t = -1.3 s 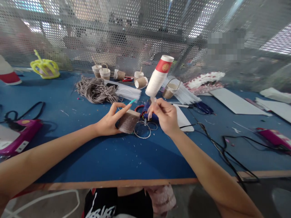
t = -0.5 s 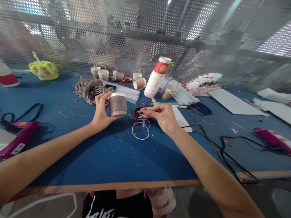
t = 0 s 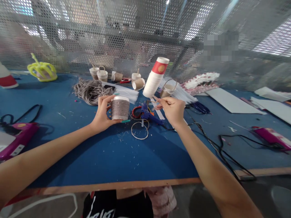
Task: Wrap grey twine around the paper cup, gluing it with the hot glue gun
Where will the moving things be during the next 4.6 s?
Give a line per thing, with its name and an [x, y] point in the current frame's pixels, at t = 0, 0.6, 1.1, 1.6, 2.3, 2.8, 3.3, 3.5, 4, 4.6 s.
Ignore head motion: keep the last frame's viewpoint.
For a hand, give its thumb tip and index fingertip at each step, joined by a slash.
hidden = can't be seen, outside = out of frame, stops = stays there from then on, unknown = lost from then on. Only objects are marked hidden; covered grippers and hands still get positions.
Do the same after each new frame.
twine-wrapped paper cup: [121, 108] [124, 120] [128, 118] [128, 119] [129, 122] stops
left hand: [124, 121]/[116, 97] [122, 139]/[120, 106] [125, 126]/[125, 104] [125, 128]/[126, 105] [126, 130]/[127, 109] stops
right hand: [156, 97]/[154, 100] [128, 131]/[130, 101] [130, 126]/[135, 101] [130, 128]/[133, 105] [137, 119]/[136, 114] [140, 119]/[137, 113] [133, 125]/[134, 114] [136, 124]/[133, 113] [135, 124]/[133, 113] [145, 126]/[134, 120]

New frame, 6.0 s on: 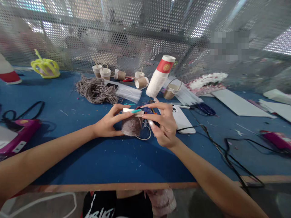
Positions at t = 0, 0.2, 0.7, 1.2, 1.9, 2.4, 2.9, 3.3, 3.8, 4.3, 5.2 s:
left hand: [127, 133]/[133, 113] [127, 133]/[132, 114] [127, 133]/[133, 111] [128, 133]/[132, 112] [128, 132]/[128, 103] [128, 130]/[128, 102] [127, 128]/[125, 101] [128, 128]/[127, 101] [127, 131]/[131, 111] [127, 131]/[128, 106] [128, 136]/[132, 110]
right hand: [152, 122]/[140, 117] [153, 120]/[142, 115] [153, 120]/[142, 113] [156, 121]/[145, 115] [150, 123]/[138, 117] [147, 121]/[136, 116] [148, 116]/[140, 113] [147, 115]/[139, 111] [151, 112]/[146, 98] [134, 134]/[138, 99] [128, 138]/[132, 104]

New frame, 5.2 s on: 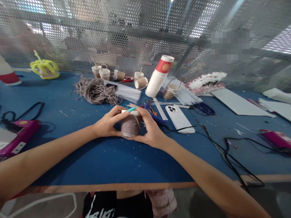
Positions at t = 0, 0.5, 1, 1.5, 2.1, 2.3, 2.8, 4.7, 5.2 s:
twine-wrapped paper cup: [130, 124] [132, 119] [134, 119] [129, 117] [123, 115] [125, 114] [119, 107] [122, 110] [122, 110]
blue hot glue gun: [156, 118] [156, 118] [156, 118] [156, 118] [156, 118] [156, 118] [150, 115] [146, 116] [147, 116]
left hand: [128, 136]/[130, 110] [128, 130]/[123, 100] [127, 127]/[128, 106] [126, 124]/[124, 96] [129, 121]/[128, 106] [129, 121]/[126, 106] [120, 106]/[122, 104] [130, 119]/[119, 107] [129, 119]/[119, 107]
right hand: [127, 138]/[131, 104] [129, 132]/[136, 105] [131, 129]/[137, 107] [135, 125]/[136, 100] [131, 124]/[132, 103] [132, 123]/[131, 103] [152, 119]/[155, 108] [139, 122]/[146, 124] [140, 121]/[148, 123]

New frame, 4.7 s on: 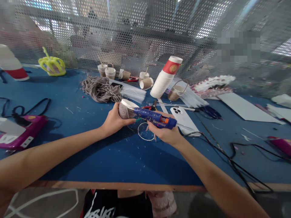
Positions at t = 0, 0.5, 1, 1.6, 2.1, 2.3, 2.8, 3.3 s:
blue hot glue gun: [155, 117] [155, 117] [155, 117] [157, 117] [158, 116] [158, 116] [160, 115] [160, 114]
left hand: [136, 120]/[125, 107] [135, 119]/[125, 107] [134, 117]/[124, 107] [134, 116]/[126, 105] [134, 115]/[128, 105] [134, 115]/[128, 105] [133, 114]/[128, 105] [131, 112]/[128, 106]
right hand: [145, 123]/[153, 125] [147, 122]/[155, 125] [147, 122]/[154, 124] [148, 121]/[155, 123] [150, 121]/[156, 123] [151, 121]/[156, 122] [153, 120]/[158, 122] [153, 121]/[159, 122]

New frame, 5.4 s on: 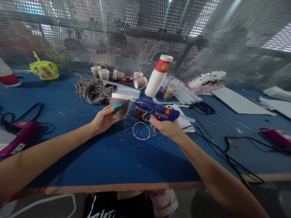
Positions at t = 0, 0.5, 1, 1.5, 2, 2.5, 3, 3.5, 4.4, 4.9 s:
twine-wrapped paper cup: [121, 106] [120, 105] [118, 103] [119, 107] [119, 110] [119, 111] [121, 111] [123, 112] [123, 114] [123, 115]
blue hot glue gun: [157, 110] [158, 110] [154, 115] [152, 118] [143, 110] stops
grey twine strand: [126, 125] [126, 125] [126, 125] [126, 125] [121, 125] [129, 122] [128, 119] [127, 121] [133, 115] [138, 109]
left hand: [116, 108]/[120, 104] [115, 107]/[119, 103] [114, 106]/[117, 101] [119, 109]/[120, 103] [123, 111]/[122, 106] [124, 112]/[122, 105] [124, 112]/[124, 107] [124, 110]/[121, 107] [124, 116]/[124, 108] [114, 104]/[126, 109]

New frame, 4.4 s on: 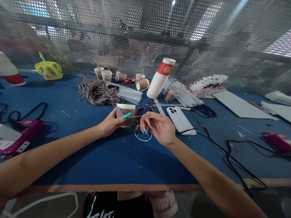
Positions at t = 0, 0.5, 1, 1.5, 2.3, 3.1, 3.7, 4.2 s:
grey twine strand: [136, 117] [142, 111] [141, 112] [141, 112] [141, 113] [143, 111] [142, 113] [138, 118]
left hand: [127, 117]/[127, 109] [117, 105]/[128, 110] [119, 106]/[126, 109] [117, 106]/[124, 109] [120, 110]/[127, 109] [126, 119]/[129, 110] [118, 106]/[127, 110] [119, 104]/[127, 109]
right hand: [150, 113]/[151, 125] [156, 106]/[160, 123] [157, 107]/[159, 124] [155, 108]/[158, 124] [150, 109]/[153, 122] [150, 109]/[153, 124] [148, 112]/[152, 126] [143, 117]/[148, 130]

